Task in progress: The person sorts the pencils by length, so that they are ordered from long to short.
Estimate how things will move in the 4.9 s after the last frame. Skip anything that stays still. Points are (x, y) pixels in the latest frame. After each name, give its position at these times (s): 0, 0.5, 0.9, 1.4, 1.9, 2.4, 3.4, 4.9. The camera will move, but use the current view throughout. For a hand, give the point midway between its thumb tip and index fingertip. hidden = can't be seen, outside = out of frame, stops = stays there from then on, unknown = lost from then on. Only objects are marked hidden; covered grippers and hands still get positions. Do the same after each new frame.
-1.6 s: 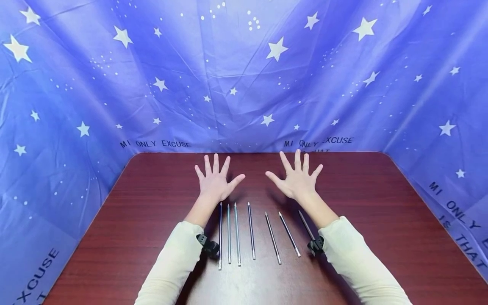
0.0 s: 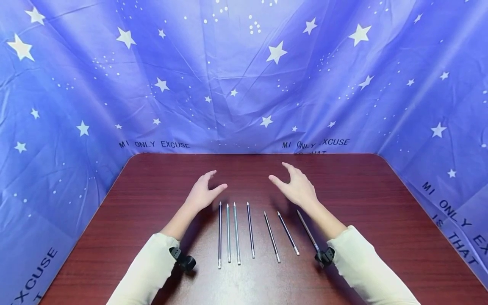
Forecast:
left hand: (223, 178) (221, 185) (220, 189) (219, 195) (221, 202) (224, 206) (225, 211) (223, 211)
right hand: (280, 169) (274, 176) (270, 180) (261, 186) (250, 198) (242, 210) (236, 216) (236, 224)

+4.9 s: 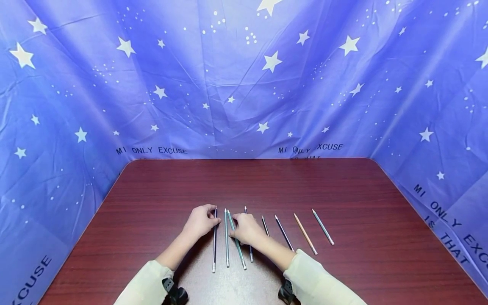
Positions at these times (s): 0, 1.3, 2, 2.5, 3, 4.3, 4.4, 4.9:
dark blue pencil: (215, 239) (215, 231) (225, 223) (236, 220) (239, 216) (232, 189) (231, 187) (218, 185)
teal pencil: (236, 239) (241, 232) (257, 221) (265, 217) stops
left hand: (221, 215) (222, 207) (230, 200) (241, 197) (243, 193) (235, 168) (234, 168) (221, 166)
right hand: (233, 228) (239, 218) (255, 207) (264, 204) stops

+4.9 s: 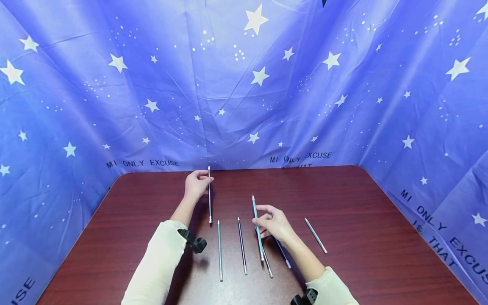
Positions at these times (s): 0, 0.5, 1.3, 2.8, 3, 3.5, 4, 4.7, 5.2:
dark blue pencil: (210, 195) (203, 197) (200, 205) stops
teal pencil: (258, 227) (260, 227) (260, 228) (260, 222) (255, 217) (243, 210) (234, 206) (226, 205) (221, 203)
left hand: (213, 176) (206, 179) (203, 189) (208, 196) stops
right hand: (257, 216) (259, 216) (261, 217) (259, 210) (254, 206) (242, 199) (233, 196) (225, 194) (222, 193)

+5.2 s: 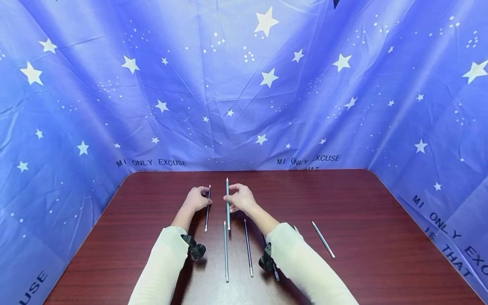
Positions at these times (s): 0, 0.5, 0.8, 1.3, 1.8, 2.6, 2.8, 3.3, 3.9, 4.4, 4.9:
teal pencil: (228, 204) (224, 204) (221, 205) (219, 207) stops
left hand: (212, 196) (212, 196) (212, 196) (212, 196) (213, 196) (212, 196) (213, 196) (213, 196) (213, 194) (215, 196) (223, 206)
right hand: (229, 194) (225, 193) (222, 194) (220, 196) (218, 197) (217, 198) (217, 199) (218, 197) (231, 195) (238, 200) (244, 212)

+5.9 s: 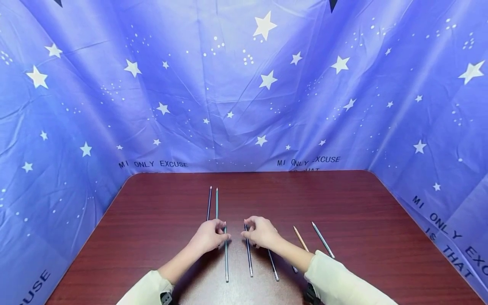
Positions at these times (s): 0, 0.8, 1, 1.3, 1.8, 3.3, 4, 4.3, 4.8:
teal pencil: (226, 252) (226, 251) (224, 250) (223, 251) (222, 248) (230, 240) (231, 234) (231, 230) (230, 223)
dark blue pencil: (249, 248) (247, 248) (247, 248) (248, 248) (249, 248) (250, 239) (250, 238) stops
left hand: (231, 233) (232, 236) (231, 236) (230, 235) (229, 232) (234, 222) (234, 217) (234, 213) (233, 208)

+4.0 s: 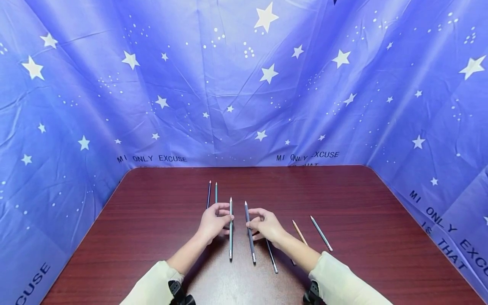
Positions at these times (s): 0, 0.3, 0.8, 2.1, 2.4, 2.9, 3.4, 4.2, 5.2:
teal pencil: (231, 229) (231, 224) (230, 218) (227, 209) (226, 207) (227, 204) (229, 203) stops
dark blue pencil: (250, 232) (252, 231) (253, 230) (253, 230) (253, 231) (254, 231) (254, 230) (256, 231) (256, 220)
left hand: (234, 212) (234, 208) (233, 203) (229, 194) (229, 193) (229, 191) (232, 191) (235, 192) (235, 193)
right hand: (250, 219) (251, 219) (252, 218) (254, 218) (253, 219) (254, 219) (254, 219) (256, 219) (256, 209)

